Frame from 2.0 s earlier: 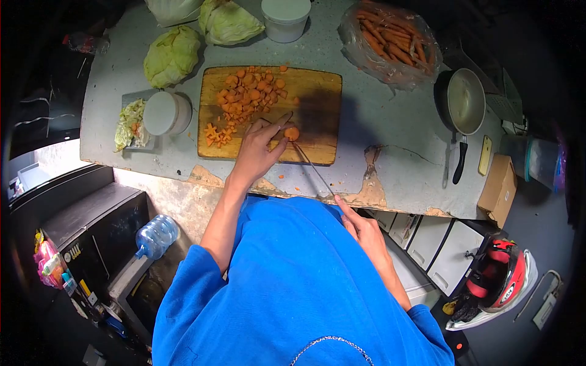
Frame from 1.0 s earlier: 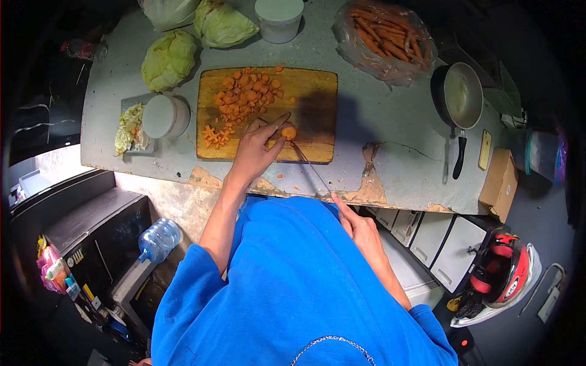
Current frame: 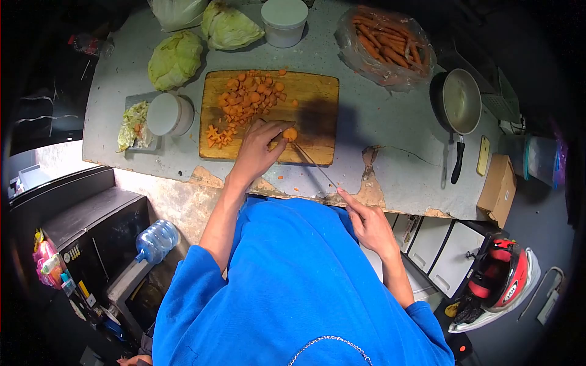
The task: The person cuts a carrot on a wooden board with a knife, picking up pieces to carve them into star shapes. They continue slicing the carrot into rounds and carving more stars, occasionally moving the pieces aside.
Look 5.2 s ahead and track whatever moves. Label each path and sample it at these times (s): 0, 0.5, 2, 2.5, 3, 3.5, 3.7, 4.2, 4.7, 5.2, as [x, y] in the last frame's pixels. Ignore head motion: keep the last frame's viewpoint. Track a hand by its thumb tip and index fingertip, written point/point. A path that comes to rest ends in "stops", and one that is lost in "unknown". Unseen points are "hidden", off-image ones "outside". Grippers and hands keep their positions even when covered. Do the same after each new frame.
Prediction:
long kitchen knife: [331, 180] [321, 113] [322, 114] [327, 162] [324, 183] [323, 181] [322, 181] [331, 179] [329, 184] [329, 185]
left hand: [287, 141]/[292, 123] [288, 136]/[287, 127] [287, 132]/[286, 128] [287, 141]/[285, 123] [285, 140]/[285, 125] [285, 140]/[285, 125] [285, 140]/[285, 126] [281, 140]/[288, 123] [281, 141]/[280, 107] [281, 141]/[281, 108]
right hand: [350, 212]/[340, 187] [307, 145]/[309, 139] [310, 139]/[313, 139] [342, 189]/[341, 165] [338, 212]/[334, 189] [338, 213]/[333, 190] [338, 214]/[332, 190] [349, 214]/[343, 189] [346, 216]/[339, 191] [346, 214]/[338, 191]

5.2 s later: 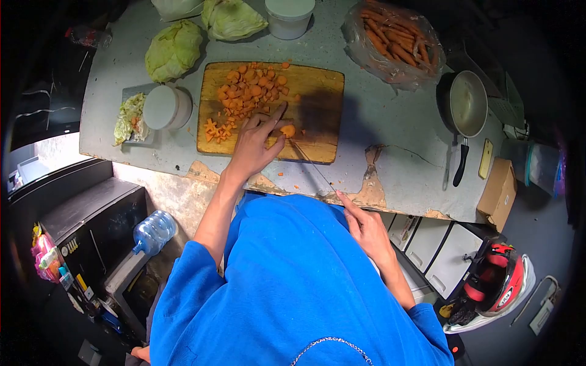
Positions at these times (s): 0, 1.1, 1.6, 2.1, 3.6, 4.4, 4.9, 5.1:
long kitchen knife: [331, 185] [328, 187] [358, 181] [374, 124] [333, 139] [322, 183] stops
thick round carrot slice: [287, 131] [288, 129] [301, 113] [336, 147] [282, 129] [285, 127] stops
left hand: [283, 137]/[284, 103] [284, 137]/[284, 104] [304, 119]/[302, 96] [340, 156]/[342, 128] [282, 142]/[280, 124] [284, 135]/[280, 119] [287, 135]/[276, 123] [289, 137]/[277, 124]
right hand: [347, 214]/[340, 191] [343, 212]/[338, 190] [364, 206]/[362, 203] [346, 154]/[340, 148] [337, 167]/[340, 146] [335, 215]/[332, 189] stops

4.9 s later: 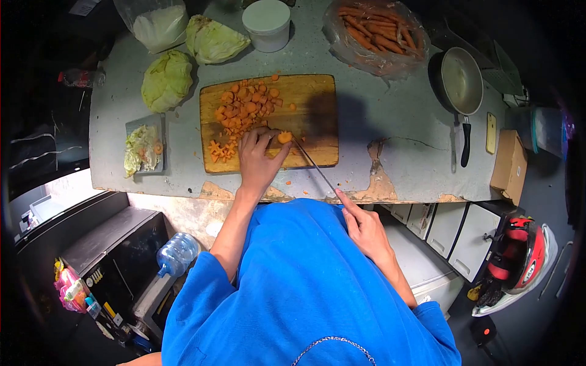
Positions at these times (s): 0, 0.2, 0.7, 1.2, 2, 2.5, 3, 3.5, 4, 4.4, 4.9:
long kitchen knife: [329, 183] [331, 183] [333, 185] [333, 183] [346, 179] [332, 181] [327, 187] stops
right hand: [346, 212]/[340, 188] [348, 213]/[342, 189] [348, 214]/[343, 191] [352, 217]/[347, 194] [366, 197]/[356, 181] [351, 210]/[343, 187] [343, 214]/[337, 192] stops

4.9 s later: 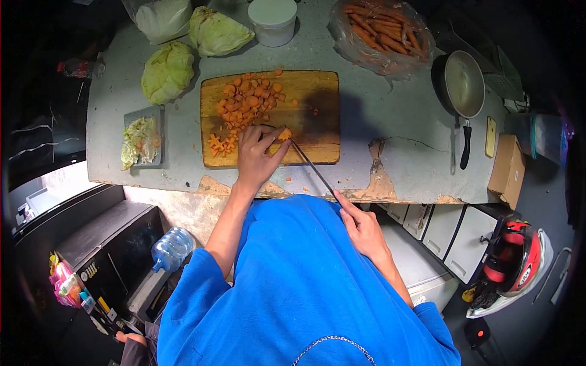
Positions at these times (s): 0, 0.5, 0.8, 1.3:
left hand: [287, 143]/[282, 129] [286, 143]/[282, 129] [284, 142]/[283, 128] [281, 142]/[277, 116]

